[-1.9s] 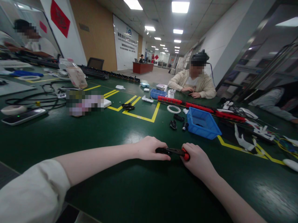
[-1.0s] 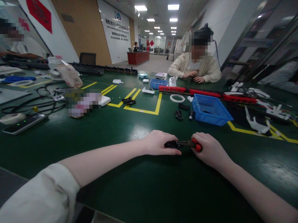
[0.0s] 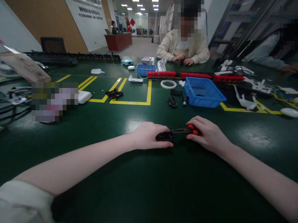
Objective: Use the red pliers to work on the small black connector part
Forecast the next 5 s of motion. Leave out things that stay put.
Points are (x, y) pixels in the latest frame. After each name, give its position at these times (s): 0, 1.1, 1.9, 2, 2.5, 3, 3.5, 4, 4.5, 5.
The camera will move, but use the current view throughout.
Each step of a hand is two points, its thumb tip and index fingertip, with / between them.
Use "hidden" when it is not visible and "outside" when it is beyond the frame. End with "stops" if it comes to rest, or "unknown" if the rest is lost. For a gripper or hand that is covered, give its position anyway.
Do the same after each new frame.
red-handled pliers: (188, 131) (184, 133) (183, 134) (184, 134) (186, 134) (186, 132) (186, 132) (185, 131) stops
left hand: (172, 146)/(168, 136) (172, 148)/(168, 138) (172, 148)/(168, 138) (172, 149)/(168, 138) (172, 146)/(167, 136) (172, 145)/(167, 134) (172, 143)/(166, 135) (170, 143)/(166, 132) stops
right hand: (185, 135)/(187, 129) (182, 135)/(187, 134) (185, 130)/(184, 129) (187, 132)/(184, 125) (187, 141)/(187, 127) (188, 139)/(190, 128) (187, 139)/(190, 130) stops

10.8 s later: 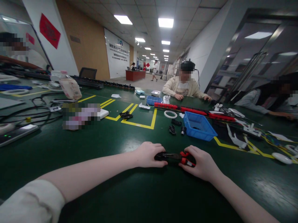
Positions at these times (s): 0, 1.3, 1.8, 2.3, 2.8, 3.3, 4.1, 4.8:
left hand: (167, 165)/(164, 155) (167, 164)/(163, 156) (166, 164)/(163, 156) (164, 165)/(163, 158) (163, 164)/(162, 159) (165, 165)/(163, 159) (167, 164)/(164, 159) (167, 169)/(161, 162)
right hand: (181, 164)/(184, 155) (181, 163)/(184, 155) (181, 164)/(184, 156) (182, 168)/(185, 158) (179, 169)/(183, 157) (178, 168)/(182, 154) (186, 158)/(184, 148) (182, 158)/(184, 150)

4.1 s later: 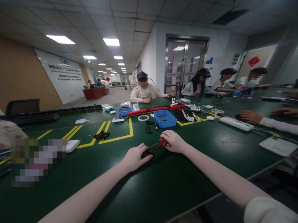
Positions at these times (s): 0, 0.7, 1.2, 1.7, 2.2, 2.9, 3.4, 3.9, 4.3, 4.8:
left hand: (152, 156)/(149, 154) (153, 159)/(147, 157) (153, 159)/(146, 160) (153, 160)/(146, 160) (153, 160)/(146, 159) (154, 160)/(147, 159) (153, 159)/(147, 158) stops
right hand: (164, 145)/(160, 138) (161, 146)/(161, 140) (160, 152)/(163, 144) (160, 152)/(163, 145) stops

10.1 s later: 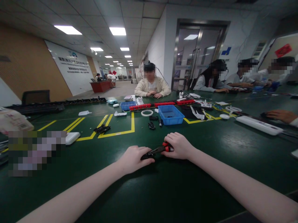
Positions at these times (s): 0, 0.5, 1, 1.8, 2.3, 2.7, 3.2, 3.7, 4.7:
red-handled pliers: (163, 148) (163, 148) (165, 142) (164, 147) stops
left hand: (154, 161)/(151, 155) (154, 163)/(152, 150) (153, 159)/(151, 150) (153, 163)/(150, 152) (154, 163)/(153, 150) stops
right hand: (162, 153)/(166, 146) (162, 153)/(166, 146) (164, 146)/(168, 140) (163, 151)/(165, 143) (163, 153)/(166, 146) (167, 149)/(166, 145) stops

